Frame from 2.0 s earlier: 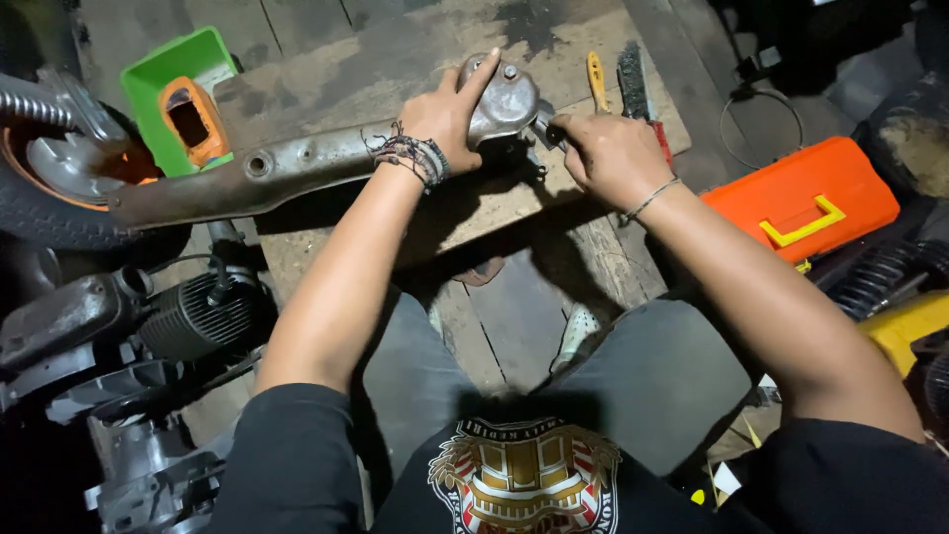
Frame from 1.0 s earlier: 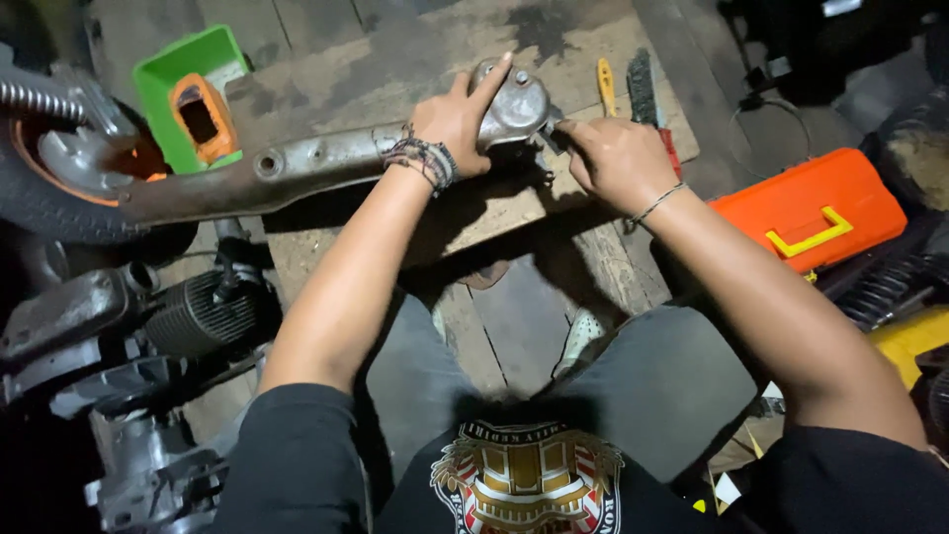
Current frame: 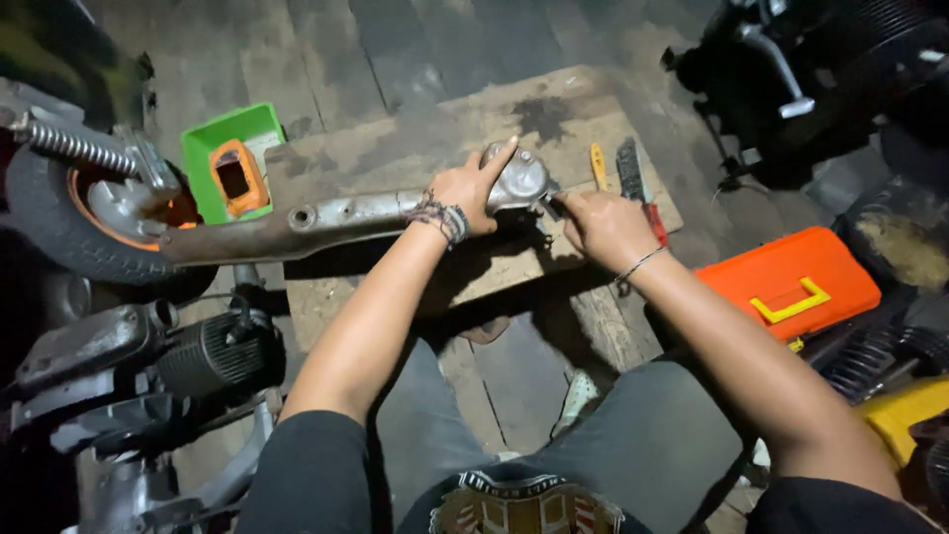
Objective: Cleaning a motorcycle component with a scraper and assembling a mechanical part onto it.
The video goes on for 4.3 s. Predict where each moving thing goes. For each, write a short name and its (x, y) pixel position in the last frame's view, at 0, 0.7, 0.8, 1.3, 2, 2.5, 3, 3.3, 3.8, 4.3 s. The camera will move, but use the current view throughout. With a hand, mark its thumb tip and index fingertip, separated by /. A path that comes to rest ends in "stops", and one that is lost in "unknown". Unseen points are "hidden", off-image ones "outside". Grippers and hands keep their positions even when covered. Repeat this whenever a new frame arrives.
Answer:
short dark cylindrical sleeve: (559, 206) (559, 207) (558, 207) (559, 204) (608, 191) (600, 203) (590, 217) (583, 226) stops
small thin metal wrench: hidden hidden hidden hidden (592, 218) (576, 208) (578, 177) (591, 198) (575, 209) hidden
right hand: (571, 220)/(564, 204) (574, 222)/(558, 198) (574, 221)/(560, 198) (572, 215)/(560, 202) (617, 198)/(622, 179) (584, 208)/(584, 202) (583, 187)/(592, 164) (596, 202)/(599, 192) (612, 209)/(602, 214) (586, 215)/(583, 221)

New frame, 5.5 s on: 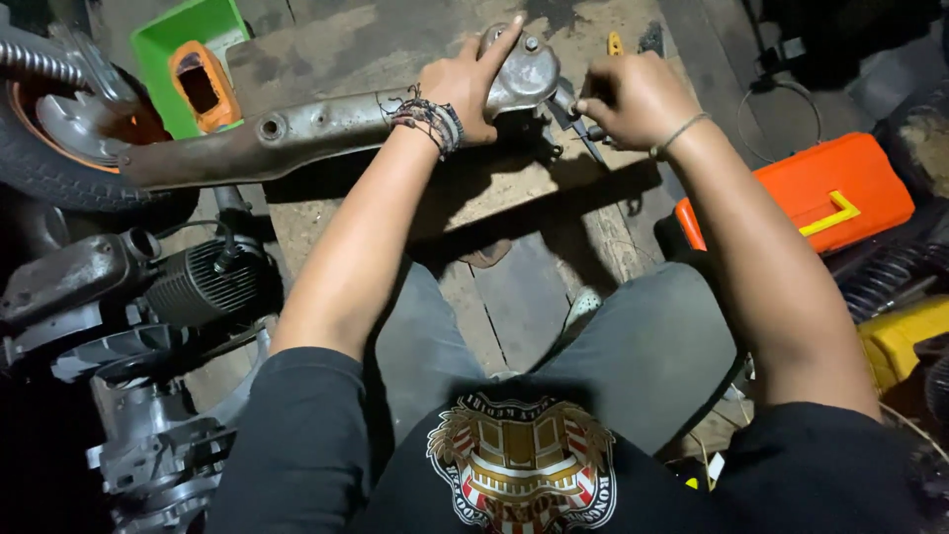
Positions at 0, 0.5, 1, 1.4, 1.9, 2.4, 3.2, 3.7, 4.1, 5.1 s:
small thin metal wrench: (578, 111) (582, 107) (585, 103) (574, 95) (587, 102) (589, 101) (571, 86) (573, 91) (575, 95) (578, 108)
right hand: (575, 106)/(600, 103) (595, 103)/(601, 107) (601, 96)/(587, 97) (584, 101)/(578, 93) (598, 104)/(595, 100) (606, 84)/(632, 113) (583, 89)/(580, 76) (583, 87)/(609, 107) (595, 109)/(584, 92) (586, 97)/(612, 113)

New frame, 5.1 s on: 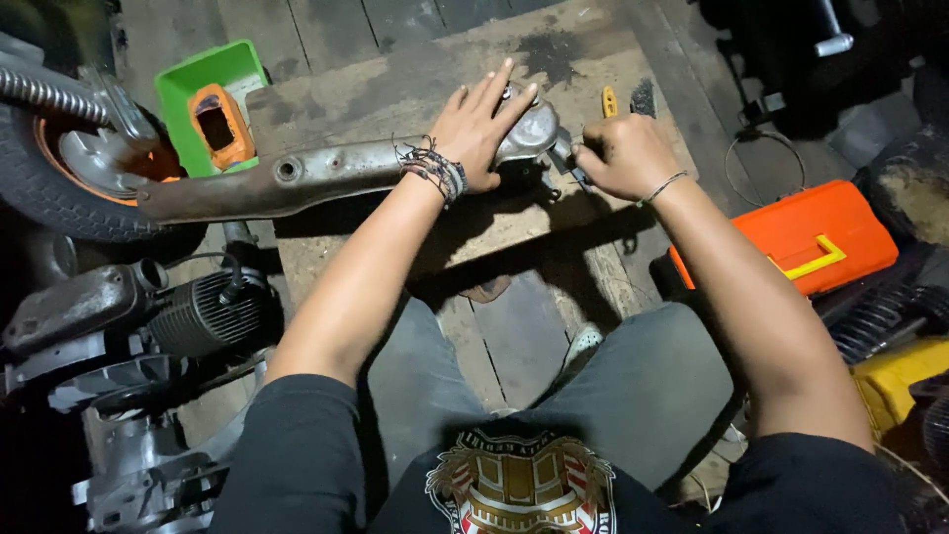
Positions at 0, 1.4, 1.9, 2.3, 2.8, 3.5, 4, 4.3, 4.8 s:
right hand: (583, 147)/(608, 162) (570, 156)/(592, 160) (578, 162)/(591, 156) (575, 162)/(584, 156) (579, 166)/(589, 163) (576, 158)/(597, 156) (600, 136)/(608, 138) (602, 142)/(621, 146) (615, 160)/(604, 172)

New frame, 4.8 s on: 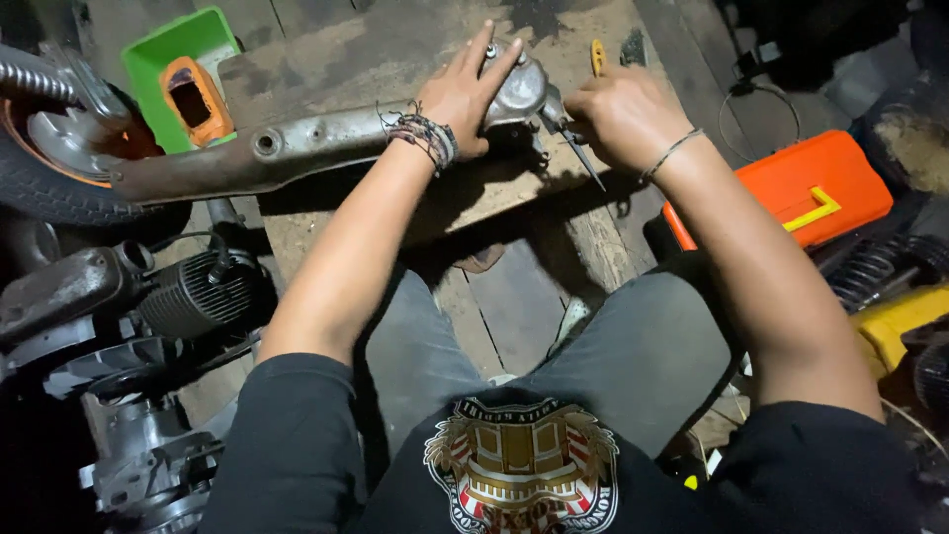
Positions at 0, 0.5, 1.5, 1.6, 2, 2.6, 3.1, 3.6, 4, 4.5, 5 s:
small thin metal wrench: (568, 120) (570, 113) (570, 105) (572, 106) (566, 95) (574, 111) (576, 106) (561, 115) (574, 110) (567, 108) (576, 108)
right hand: (606, 112)/(594, 125) (577, 100)/(603, 107) (569, 86)/(581, 85) (577, 91)/(574, 83) (565, 97)/(580, 91) (570, 120)/(578, 109) (598, 81)/(582, 80) (554, 128)/(565, 117) (577, 92)/(602, 98) (565, 98)/(592, 106) (583, 94)/(605, 104)

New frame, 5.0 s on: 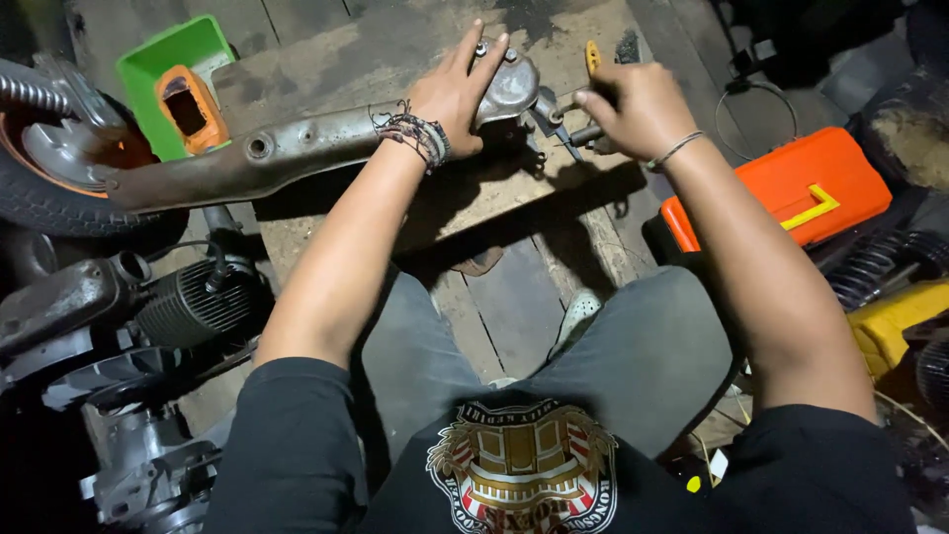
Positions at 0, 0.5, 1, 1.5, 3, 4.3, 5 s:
right hand: (578, 94)/(600, 104) (585, 95)/(596, 115) (589, 106)/(600, 109) (597, 103)/(615, 102) (587, 102)/(597, 90) (584, 117)/(562, 108) (576, 97)/(577, 79)

